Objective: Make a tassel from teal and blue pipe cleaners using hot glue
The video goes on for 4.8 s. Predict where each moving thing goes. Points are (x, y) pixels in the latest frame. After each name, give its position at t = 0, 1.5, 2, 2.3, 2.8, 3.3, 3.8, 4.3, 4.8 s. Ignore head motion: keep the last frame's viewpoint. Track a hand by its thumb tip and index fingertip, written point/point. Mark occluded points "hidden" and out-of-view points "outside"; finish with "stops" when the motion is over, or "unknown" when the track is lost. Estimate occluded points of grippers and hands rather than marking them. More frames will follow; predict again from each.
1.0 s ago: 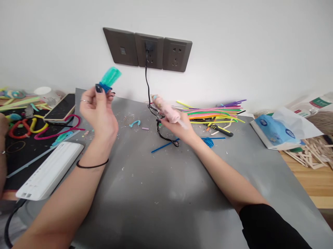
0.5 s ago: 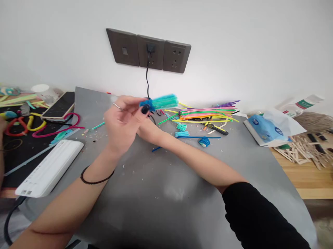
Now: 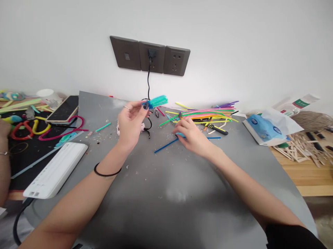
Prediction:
teal and blue pipe cleaner tassel: (156, 102) (155, 126) (161, 126) (158, 125) (157, 125) (157, 125) (159, 125) (161, 124) (164, 124)
long dark blue pipe cleaner: (177, 140) (172, 128) stops
left hand: (149, 103)/(146, 103) (160, 110)/(157, 117) (167, 117)/(166, 119) (165, 113)/(167, 119) (161, 113)/(166, 119) (160, 114)/(166, 118) (165, 120)/(167, 118) (168, 119)/(165, 120) (168, 118)/(165, 118)
right hand: (178, 134)/(172, 135) (173, 122)/(178, 131) (177, 120)/(178, 128) (176, 121)/(178, 129) (173, 123)/(176, 131) stops

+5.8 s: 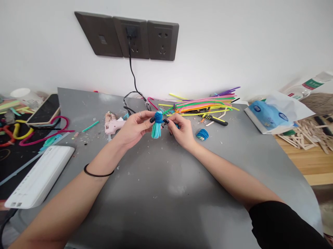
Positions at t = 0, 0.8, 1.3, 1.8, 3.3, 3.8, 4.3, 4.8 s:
long dark blue pipe cleaner: (165, 122) (166, 123) (166, 123) (165, 120) (165, 122) (166, 124) (167, 123) (174, 127)
left hand: (159, 120)/(158, 116) (161, 123)/(162, 120) (161, 123)/(161, 120) (156, 112)/(159, 116) (158, 122)/(157, 115) (159, 124)/(158, 117) (161, 120)/(156, 120) (162, 119)/(159, 121)

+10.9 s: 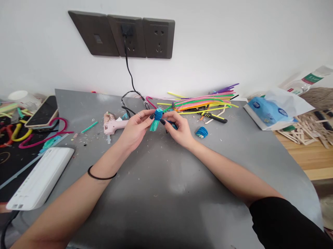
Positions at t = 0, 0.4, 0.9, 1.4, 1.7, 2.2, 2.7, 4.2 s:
long dark blue pipe cleaner: (173, 124) (173, 125) (173, 125) (173, 126) (172, 126) (172, 126) (171, 126) (167, 118)
right hand: (161, 120)/(162, 119) (160, 120)/(162, 119) (161, 120)/(166, 121) (161, 122)/(165, 123) (161, 124)/(164, 124) (160, 125)/(163, 125) (159, 125)/(163, 126) (171, 117)/(171, 129)

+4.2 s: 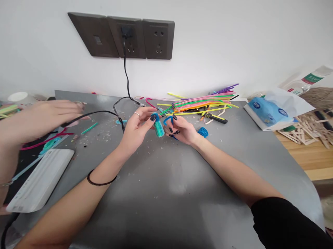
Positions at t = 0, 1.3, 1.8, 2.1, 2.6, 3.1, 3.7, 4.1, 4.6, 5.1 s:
teal and blue pipe cleaner tassel: (158, 124) (166, 127) (162, 123) (163, 123) (163, 126) (162, 127) (163, 126) (165, 129) (166, 130) (164, 126)
long dark blue pipe cleaner: (168, 119) (167, 118) (174, 132) (174, 134) (174, 134) (173, 134) stops
left hand: (160, 116)/(157, 112) (165, 122)/(162, 116) (158, 118)/(156, 111) (157, 118)/(156, 111) (159, 119)/(159, 113) (159, 120)/(158, 113) (162, 121)/(160, 114) (163, 122)/(162, 115) (164, 122)/(162, 115) (162, 121)/(159, 115)
right hand: (171, 118)/(172, 130) (164, 118)/(168, 126) (165, 118)/(172, 127) (166, 119)/(175, 126) (167, 118)/(177, 126) (163, 121)/(169, 128) (166, 117)/(168, 123) (165, 121)/(164, 125) (165, 123)/(162, 129) (162, 115)/(162, 121)

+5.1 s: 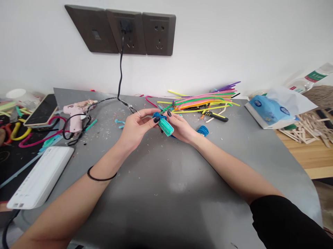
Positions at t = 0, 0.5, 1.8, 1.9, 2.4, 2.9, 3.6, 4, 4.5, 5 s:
teal and blue pipe cleaner tassel: (164, 124) (167, 125) (170, 125) (169, 125) (167, 123) (165, 122) (160, 120) (159, 121) (157, 121) (156, 120)
left hand: (162, 119)/(160, 113) (164, 121)/(164, 113) (165, 124)/(157, 115) (164, 122)/(154, 119) (156, 119)/(159, 121) (157, 123)/(161, 124) (155, 123)/(160, 124) (163, 116)/(159, 123) (162, 116)/(158, 123) (159, 114)/(156, 121)
right hand: (162, 113)/(162, 120) (162, 116)/(161, 124) (159, 125)/(164, 127) (161, 121)/(164, 126) (167, 116)/(164, 121) (165, 115)/(167, 118) (162, 118)/(167, 119) (160, 120)/(165, 122) (160, 121)/(163, 123) (162, 118)/(162, 116)

